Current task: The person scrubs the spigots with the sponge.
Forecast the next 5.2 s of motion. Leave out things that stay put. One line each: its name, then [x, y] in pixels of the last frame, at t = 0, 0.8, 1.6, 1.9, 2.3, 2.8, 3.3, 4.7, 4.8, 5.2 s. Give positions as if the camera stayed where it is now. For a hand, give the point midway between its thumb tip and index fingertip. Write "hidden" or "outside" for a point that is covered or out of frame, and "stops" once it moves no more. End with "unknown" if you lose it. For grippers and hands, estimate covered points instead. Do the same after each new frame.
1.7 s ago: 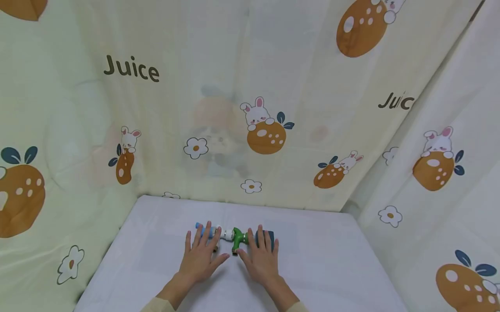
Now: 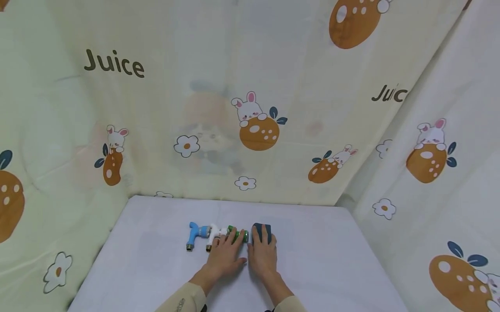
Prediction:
green spigot: [237, 235] [233, 235] [234, 241] [234, 243] [227, 238] [222, 231] [220, 240] [218, 228] stops
blue sponge with dark scouring side: [263, 233] [258, 231] [256, 228] [253, 225] [243, 226] [231, 228] [223, 229] stops
left hand: [254, 241] [253, 242] [251, 245] [248, 240] [238, 228] [230, 221] stops
right hand: [259, 233] [256, 230] [255, 227] [253, 224] [252, 220] [242, 223] [235, 221] stops

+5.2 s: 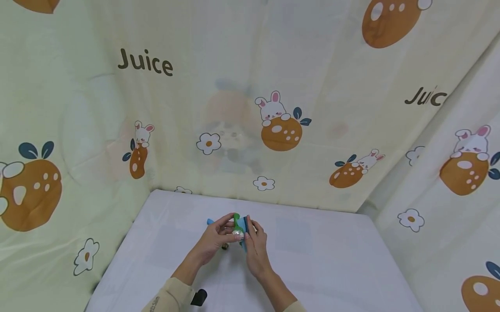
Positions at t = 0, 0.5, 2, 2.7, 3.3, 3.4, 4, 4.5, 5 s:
green spigot: [237, 227] [237, 228] [234, 227] [239, 236] [243, 236] [243, 235] [232, 221] [234, 222] [237, 225]
left hand: [246, 222] [247, 223] [248, 224] [253, 228] [255, 229] [254, 228] [242, 219] stops

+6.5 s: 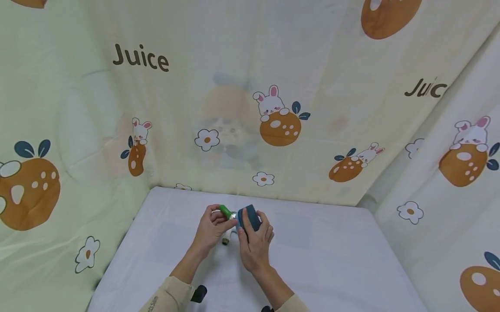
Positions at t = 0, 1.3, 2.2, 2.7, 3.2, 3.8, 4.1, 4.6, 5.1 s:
green spigot: [228, 214] [222, 212] [222, 212] [228, 216] [221, 213] [228, 215] [229, 215] [237, 217] [233, 228]
blue sponge with dark scouring side: [248, 219] [240, 222] [241, 220] [246, 221] [248, 222] [237, 226] [237, 225] [241, 223] [244, 221]
right hand: [251, 216] [244, 220] [245, 216] [247, 218] [252, 219] [241, 227] [242, 227] [245, 223] [248, 221]

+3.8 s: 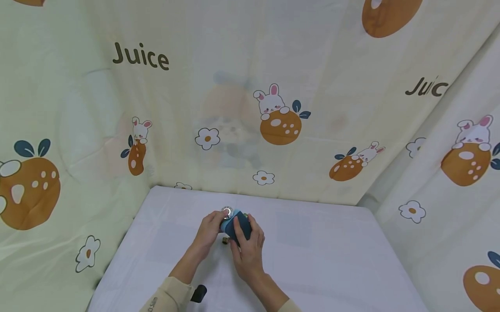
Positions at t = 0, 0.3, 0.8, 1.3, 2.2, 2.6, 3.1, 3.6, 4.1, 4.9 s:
green spigot: [228, 214] [229, 214] [238, 216] [233, 228] [230, 233] [233, 231] [228, 225] [233, 212] [228, 218] [231, 229]
blue sponge with dark scouring side: [237, 225] [237, 225] [241, 222] [244, 221] [241, 222] [248, 219] [247, 222] [234, 225] [239, 223] [241, 220]
right hand: [241, 226] [242, 226] [245, 223] [248, 220] [246, 221] [251, 217] [252, 218] [239, 224] [244, 219] [246, 215]

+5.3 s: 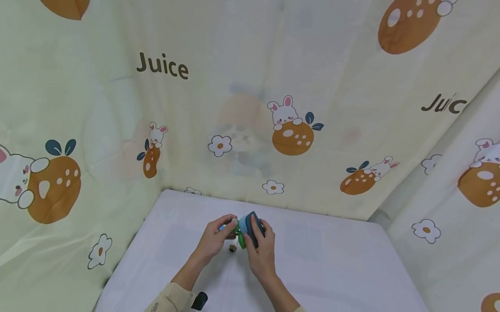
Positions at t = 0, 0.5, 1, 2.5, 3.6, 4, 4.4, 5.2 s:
green spigot: [240, 234] [239, 231] [236, 218] [239, 232] [234, 217] [237, 216] [239, 225] [241, 222]
left hand: [246, 218] [245, 218] [233, 211] [250, 221] [244, 215] [246, 216] [251, 223] [250, 219]

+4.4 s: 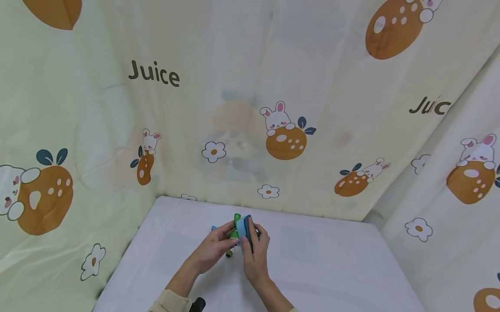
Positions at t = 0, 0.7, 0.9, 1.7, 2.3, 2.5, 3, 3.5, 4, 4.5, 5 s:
green spigot: [235, 230] [236, 227] [235, 227] [233, 228] [235, 232] [234, 235] [234, 240] [234, 247] [218, 268] [213, 273] [212, 273]
blue sponge with dark scouring side: [246, 231] [247, 233] [247, 234] [248, 230] [249, 231] [248, 230] [247, 232] [252, 235] [256, 238] stops
left hand: [247, 227] [246, 223] [245, 223] [244, 224] [247, 230] [247, 231] [247, 235] [246, 244] [232, 264] [229, 269] [233, 262]
right hand: [255, 225] [257, 226] [258, 226] [259, 226] [259, 226] [257, 226] [255, 225] [263, 226] [265, 230] stops

